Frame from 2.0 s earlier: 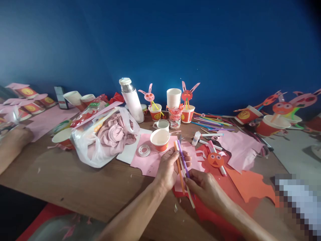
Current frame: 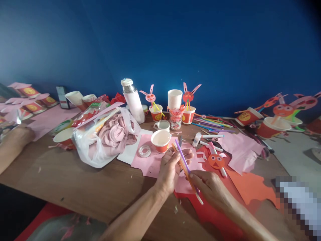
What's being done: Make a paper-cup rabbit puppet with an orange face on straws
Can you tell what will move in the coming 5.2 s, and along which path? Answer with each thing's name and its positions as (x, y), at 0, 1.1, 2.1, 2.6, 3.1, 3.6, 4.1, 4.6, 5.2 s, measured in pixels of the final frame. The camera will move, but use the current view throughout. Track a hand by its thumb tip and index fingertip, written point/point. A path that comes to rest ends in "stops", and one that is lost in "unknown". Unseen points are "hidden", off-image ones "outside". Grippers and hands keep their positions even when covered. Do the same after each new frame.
right hand: (191, 173)/(199, 188) (194, 171)/(188, 172) (195, 176)/(196, 181) (194, 176)/(196, 182) (192, 178)/(196, 186) (193, 179)/(198, 187) (191, 179)/(197, 188) (190, 179)/(190, 182) (187, 182)/(190, 190)

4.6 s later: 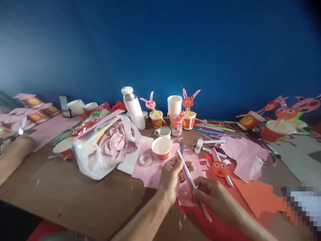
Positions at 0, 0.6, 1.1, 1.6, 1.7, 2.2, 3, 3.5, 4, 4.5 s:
bundle of orange, purple and white straws: (190, 183) (190, 185) (189, 195) (193, 204) (192, 205) (187, 206) (192, 194) (196, 204) (192, 211) (189, 218)
left hand: (185, 157)/(185, 160) (185, 161)/(188, 160) (190, 165)/(193, 167) (204, 182)/(206, 190) (203, 183)/(204, 192) (199, 184)/(201, 193) (200, 184)/(202, 195) (205, 186)/(207, 204) (204, 187)/(212, 199) (204, 190)/(215, 201)
right hand: (193, 189)/(193, 192) (190, 192)/(193, 201) (209, 170)/(204, 178) (204, 178)/(193, 167) (202, 179)/(191, 169) (199, 188)/(187, 170) (198, 185)/(187, 174) (195, 179)/(189, 190) (197, 179)/(191, 188) (196, 184)/(189, 187)

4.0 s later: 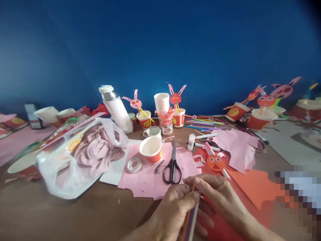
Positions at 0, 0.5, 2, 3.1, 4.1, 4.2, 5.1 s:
bundle of orange, purple and white straws: (191, 220) (189, 229) outside (177, 196) (174, 193) (176, 191) (175, 198)
roll of clear tape: (134, 165) (134, 165) (168, 187) (196, 176) (201, 185) (202, 182) (201, 177)
left hand: (201, 188)/(212, 200) (202, 191)/(215, 202) (144, 202)/(142, 207) (195, 168)/(187, 176) (198, 181)/(190, 181) (195, 180)/(190, 180) (190, 180)/(190, 176)
right hand: (192, 179)/(188, 191) (192, 185)/(185, 189) (175, 191)/(173, 175) (211, 183)/(202, 172) (208, 186)/(199, 184) (207, 182)/(199, 183) (204, 177)/(196, 176)

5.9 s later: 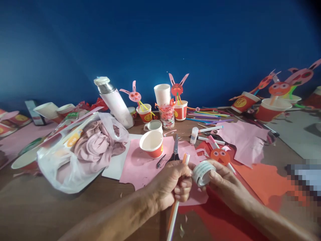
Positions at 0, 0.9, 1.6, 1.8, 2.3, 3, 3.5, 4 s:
roll of clear tape: (204, 173) (203, 177) (207, 181) (205, 183) (204, 181) (202, 180) (207, 176) (205, 178)
left hand: (192, 177)/(193, 175) (199, 181)/(202, 181) (201, 181)/(203, 182) (196, 183)/(199, 181) (192, 181)/(200, 179) (192, 178)/(200, 174) (199, 174)/(199, 168) (197, 179)/(198, 173)
right hand: (209, 172)/(201, 171) (204, 177)/(196, 166) (205, 181)/(204, 183) (206, 182)/(203, 183) (205, 179)/(203, 182) (206, 177)/(203, 179) (210, 174)/(207, 177) (208, 175)/(205, 178)

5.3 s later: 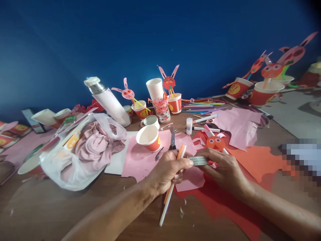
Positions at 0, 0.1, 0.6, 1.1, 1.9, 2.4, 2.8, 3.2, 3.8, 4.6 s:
left hand: (193, 164)/(191, 160) (192, 164)/(190, 160) (186, 168)/(190, 160) (187, 169)/(189, 160) (191, 165)/(190, 160) (188, 159)/(188, 151) (190, 156)/(184, 158) (192, 154)/(184, 159) (188, 160)/(181, 162) (194, 158)/(188, 159)
right hand: (199, 159)/(197, 162) (200, 160)/(198, 162) (199, 160)/(196, 161) (199, 160)/(196, 162) (199, 160)/(197, 161) (199, 156)/(198, 157) (205, 154)/(201, 156) (206, 155)/(201, 155) (205, 157)/(200, 157) (206, 154)/(201, 155)

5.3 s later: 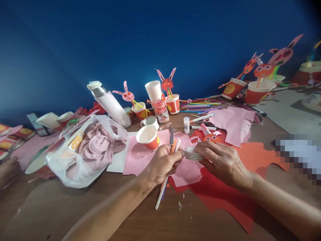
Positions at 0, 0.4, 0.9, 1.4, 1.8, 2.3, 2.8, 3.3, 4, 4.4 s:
bundle of orange, purple and white straws: (167, 173) (166, 172) (173, 157) (173, 156) (166, 167) (172, 156) (168, 166) (170, 168) (177, 176) (180, 179)
roll of clear tape: (194, 154) (196, 151) (195, 151) (195, 154) (195, 152) (196, 153) (200, 147) (200, 145) (197, 159) hidden
left hand: (187, 152)/(180, 157) (187, 152)/(180, 157) (186, 156)/(183, 160) (183, 159)/(182, 160) (184, 155)/(181, 156) (187, 153)/(184, 159) (184, 148)/(179, 151) (182, 143)/(175, 149) (192, 148)/(185, 155) (195, 150)/(187, 161)
right hand: (203, 152)/(196, 152) (201, 150)/(198, 149) (201, 151)/(199, 151) (201, 153)/(198, 154) (200, 151)/(198, 153) (202, 151)/(198, 151) (199, 148)/(197, 147) (200, 143)/(196, 143) (193, 160)/(189, 151) (197, 157)/(191, 156)

